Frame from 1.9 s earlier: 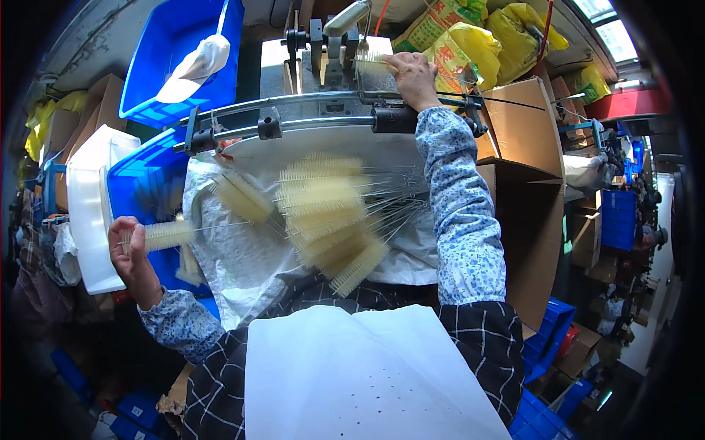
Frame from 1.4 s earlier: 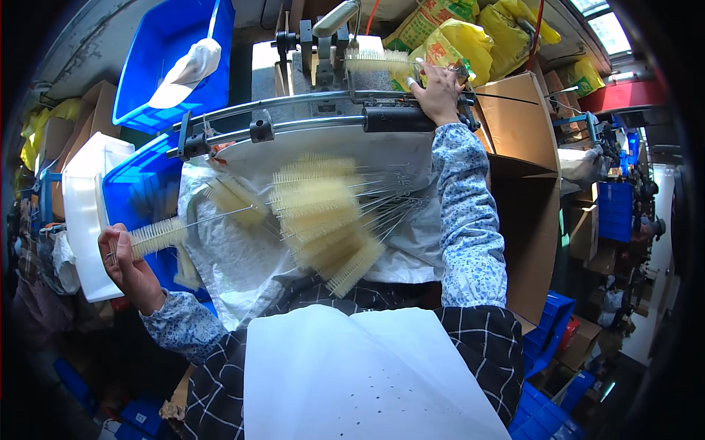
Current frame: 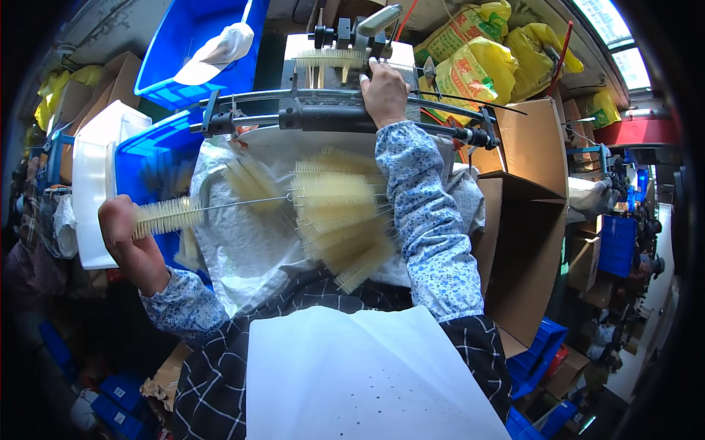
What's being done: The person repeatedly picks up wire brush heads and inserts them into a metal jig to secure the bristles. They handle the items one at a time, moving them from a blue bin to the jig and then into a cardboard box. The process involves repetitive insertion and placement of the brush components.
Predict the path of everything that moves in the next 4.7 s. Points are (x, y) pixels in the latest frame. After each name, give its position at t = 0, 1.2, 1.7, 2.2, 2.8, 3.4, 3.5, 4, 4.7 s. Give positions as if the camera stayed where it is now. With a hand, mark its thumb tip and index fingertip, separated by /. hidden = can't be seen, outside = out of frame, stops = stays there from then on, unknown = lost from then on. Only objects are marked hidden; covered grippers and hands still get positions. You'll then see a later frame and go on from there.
yellow bristle wire brush: (336, 58) (343, 166) stops
yellow bristle wire brush: (171, 216) (341, 156) (404, 76) (399, 76) (396, 68) (397, 65) (396, 65) (407, 68) (358, 59)
yellow bristle wire brush: hidden hidden (262, 190) (259, 195) (186, 204) (170, 215) (171, 215) (172, 211) (145, 209)
left hand: (121, 214)/(119, 202) (265, 155)/(263, 141) (248, 173)/(231, 151) (249, 179)/(235, 172) (143, 203)/(132, 197) (120, 227)/(110, 213) (120, 227)/(110, 212) (118, 221)/(109, 206) (90, 234)/(84, 220)
right hand: (364, 78)/(373, 65) (443, 132)/(433, 113) (421, 89)/(413, 71) (416, 87)/(408, 71) (413, 78)/(401, 63) (411, 71)/(400, 58) (409, 73)/(401, 55) (431, 87)/(446, 72) (390, 79)/(397, 69)

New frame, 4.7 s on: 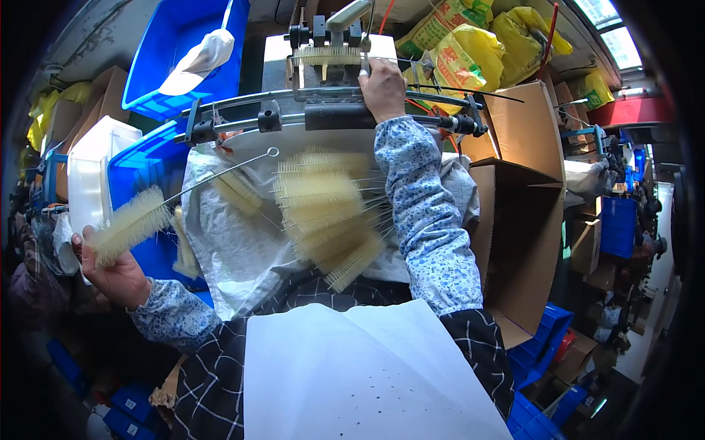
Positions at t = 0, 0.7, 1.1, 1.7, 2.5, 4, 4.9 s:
yellow bristle wire brush: (334, 56) (390, 61) (401, 63) (371, 95) (319, 158) stops
yellow bristle wire brush: (134, 223) (172, 200) (227, 189) (299, 182) (367, 68) (366, 61) (310, 57)
yellow bristle wire brush: hidden hidden hidden (217, 194) (233, 193) (147, 214) (147, 214)
left hand: (87, 250)/(81, 238) (118, 219)/(111, 204) (153, 196)/(149, 170) (283, 181)/(269, 166) (221, 181)/(204, 174) (109, 240)/(101, 230) (107, 243)/(98, 233)
right hand: (363, 74)/(370, 63) (415, 76)/(419, 68) (444, 73)/(445, 67) (303, 198)/(299, 177) (385, 75)/(374, 63) (398, 80)/(405, 63) (344, 76)/(351, 59)

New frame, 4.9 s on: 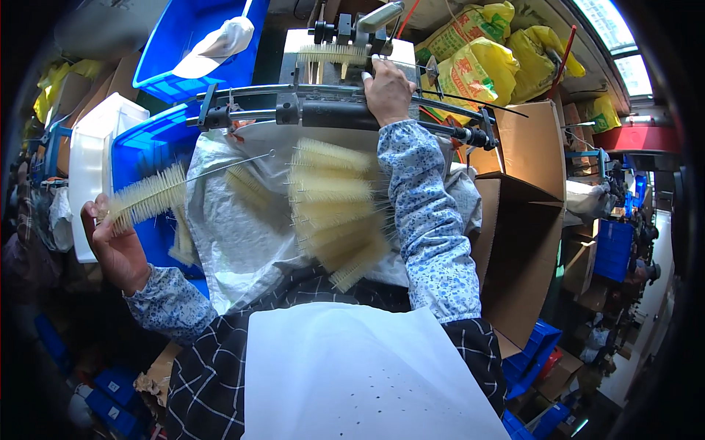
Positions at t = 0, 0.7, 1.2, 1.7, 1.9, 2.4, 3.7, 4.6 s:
yellow bristle wire brush: (336, 54) (405, 66) (326, 160) stops
yellow bristle wire brush: (152, 196) (210, 184) (330, 144) (395, 79) (394, 73) (394, 73) (376, 60) (388, 63)
yellow bristle wire brush: (250, 188) hidden hidden (246, 187) (247, 189) (218, 186) (138, 190) (135, 193)
left hand: (106, 222)/(97, 210) (147, 191)/(144, 171) (282, 148)/(272, 125) (240, 177)/(221, 161) (245, 180)/(232, 168) (200, 174)/(192, 170) (101, 205)/(93, 200) (96, 213)/(89, 205)
right hand: (368, 77)/(376, 61) (457, 80)/(458, 74) (416, 150)/(402, 128) (422, 93)/(416, 79) (418, 88)/(411, 76) (417, 86)/(409, 73) (406, 81)/(412, 69) (418, 85)/(424, 72)

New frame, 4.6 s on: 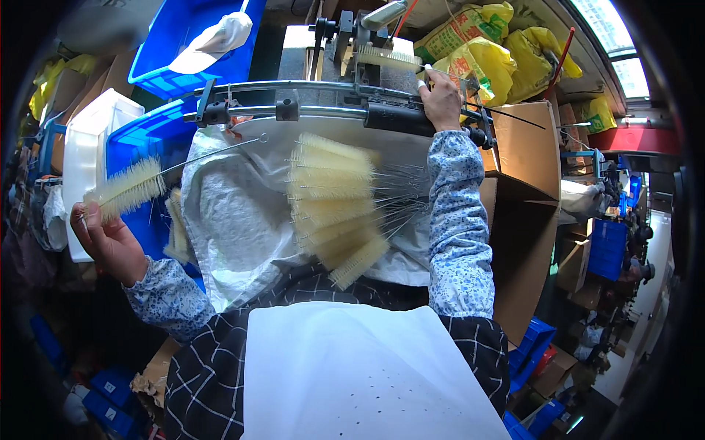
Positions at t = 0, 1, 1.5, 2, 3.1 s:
yellow bristle wire brush: (130, 189) (359, 132) (398, 71) (399, 69) (411, 67)
left hand: (88, 211)/(82, 203) (366, 139)/(354, 105) (355, 222)/(364, 148) (362, 237)/(378, 167) unknown
right hand: (421, 83)/(427, 70) (391, 147)/(368, 137) (419, 83)/(413, 70) (417, 84)/(410, 70) (433, 88)/(443, 72)

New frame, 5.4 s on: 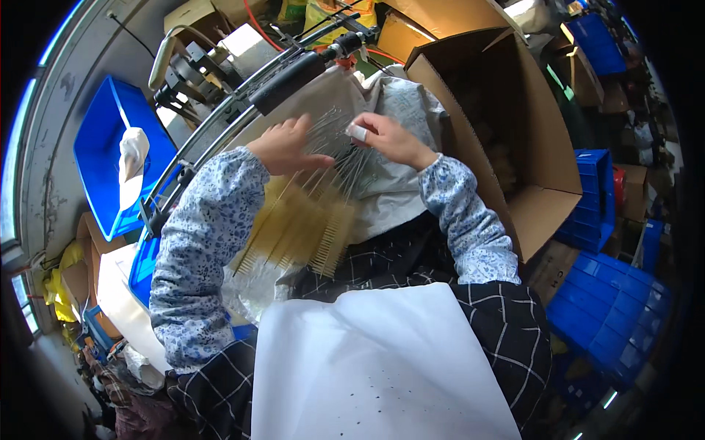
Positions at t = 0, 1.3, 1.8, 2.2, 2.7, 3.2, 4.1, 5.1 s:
large bundle of wire brushes: (303, 211) (329, 219) (344, 205) (344, 203) (342, 208) (414, 166) (462, 161) hidden
left hand: (328, 166)/(304, 115) (368, 196)/(347, 144) (390, 132)/(347, 107) (401, 131)/(376, 133) (380, 138)/(361, 126) (547, 138)/(513, 49) (346, 102)/(324, 82) (244, 340)/(247, 338)
right hand: (352, 134)/(348, 135) (368, 158)/(351, 149) (398, 151)/(394, 145) (393, 148)/(388, 143) (382, 145)/(382, 140) (492, 130)/(483, 122) (493, 160)/(491, 173) (266, 149)/(261, 143)

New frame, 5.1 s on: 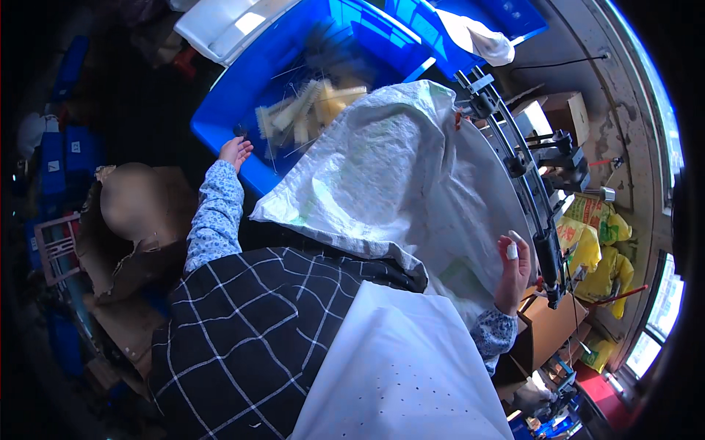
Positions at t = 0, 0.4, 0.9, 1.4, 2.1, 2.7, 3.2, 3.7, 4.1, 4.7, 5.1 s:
small bunch of wire brushes: (295, 110) (295, 110) (295, 110) (291, 108) (317, 128) (290, 114) (305, 118) (309, 133) (317, 130) (276, 133) (270, 117)
left hand: (241, 137)/(242, 139) (268, 154)/(266, 155) (272, 152)/(266, 156) (286, 133)/(278, 124) (304, 162)/(298, 151) (260, 97)/(265, 93) (288, 100)/(264, 108) (303, 114)/(288, 112) (313, 106)/(306, 113) (284, 114)/(282, 122) (278, 91)/(278, 92)
right hand: (512, 248)/(512, 236) (333, 215)/(324, 197) (338, 207)/(331, 190) (342, 206)/(332, 187) (346, 207)/(334, 187) (342, 200)/(333, 184) (341, 200)/(334, 188) (340, 192)/(333, 188) (341, 193)/(333, 186) (339, 190)/(331, 182) (340, 188)/(331, 181)

